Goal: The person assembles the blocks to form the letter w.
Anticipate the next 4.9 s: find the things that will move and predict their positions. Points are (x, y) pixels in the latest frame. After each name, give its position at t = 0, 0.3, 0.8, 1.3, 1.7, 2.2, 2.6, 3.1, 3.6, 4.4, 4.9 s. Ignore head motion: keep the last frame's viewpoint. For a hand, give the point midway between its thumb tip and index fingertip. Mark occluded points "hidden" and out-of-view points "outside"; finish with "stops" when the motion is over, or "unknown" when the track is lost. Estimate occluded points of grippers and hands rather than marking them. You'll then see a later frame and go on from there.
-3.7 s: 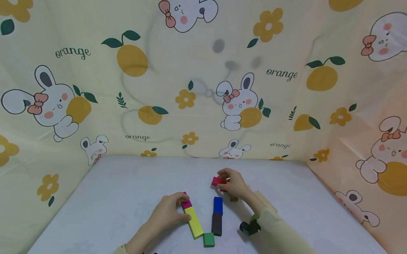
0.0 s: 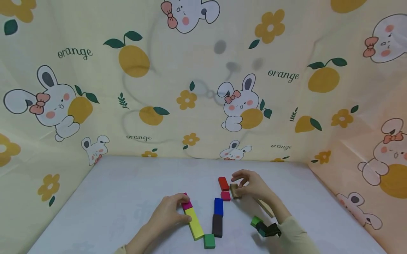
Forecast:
golden-brown rectangular block: (235, 191) (235, 191) (235, 191) (234, 191) (236, 191) (236, 192) (236, 192) (236, 191) (236, 191) (241, 196) (239, 210)
right hand: (236, 185) (239, 184) (239, 189) (239, 189) (239, 189) (240, 189) (240, 189) (240, 189) (240, 189) (244, 190) (241, 205)

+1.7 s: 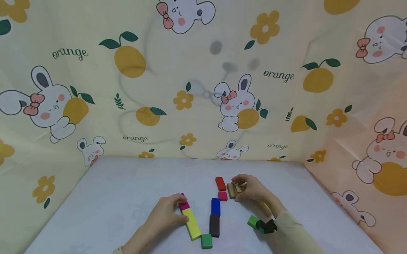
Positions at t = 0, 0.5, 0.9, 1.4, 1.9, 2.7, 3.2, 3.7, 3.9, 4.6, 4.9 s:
golden-brown rectangular block: (231, 190) (232, 191) (231, 191) (231, 190) (231, 190) (236, 193) (234, 207) stops
right hand: (236, 188) (236, 189) (236, 189) (237, 189) (237, 189) (241, 190) (238, 204) stops

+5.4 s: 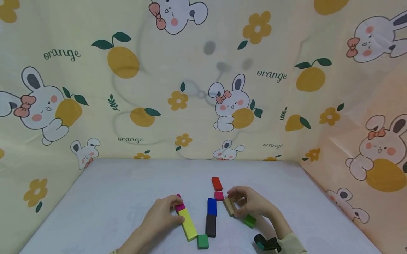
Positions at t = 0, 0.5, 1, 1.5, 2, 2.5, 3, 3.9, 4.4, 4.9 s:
right hand: (233, 203) (234, 203) (233, 201) (234, 197) (238, 190) (230, 181) (224, 181) stops

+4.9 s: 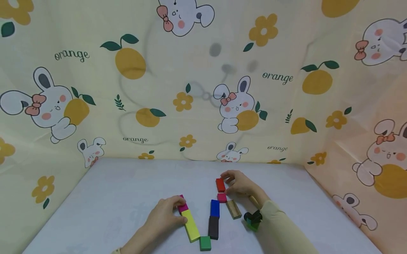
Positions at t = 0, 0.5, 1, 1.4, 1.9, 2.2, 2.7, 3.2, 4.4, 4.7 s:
red rectangular block: (221, 185) (221, 185) (223, 184) (231, 184) (242, 210) (243, 225) (244, 231) (244, 230) (243, 227) (243, 226)
right hand: (226, 184) (226, 184) (228, 183) (235, 183) (246, 207) (247, 222) (249, 229) (249, 226) stops

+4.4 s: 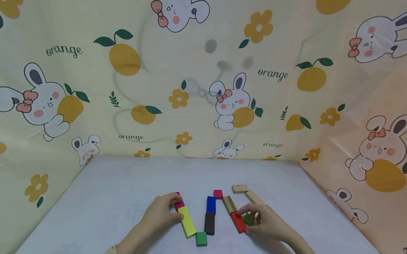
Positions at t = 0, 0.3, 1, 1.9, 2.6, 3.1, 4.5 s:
light green square block: (248, 219) (248, 219) (248, 219) (249, 219) (250, 222) (250, 223) (253, 235)
right hand: (244, 221) (244, 221) (255, 215) (252, 216) (254, 220) (254, 221) (255, 229)

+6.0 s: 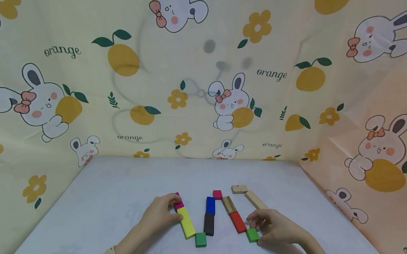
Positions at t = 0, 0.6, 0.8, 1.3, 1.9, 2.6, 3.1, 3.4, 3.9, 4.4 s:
right hand: (254, 229) (253, 229) (254, 229) (254, 229) (254, 229) (255, 228) (264, 216) (271, 199) (264, 194) (260, 198)

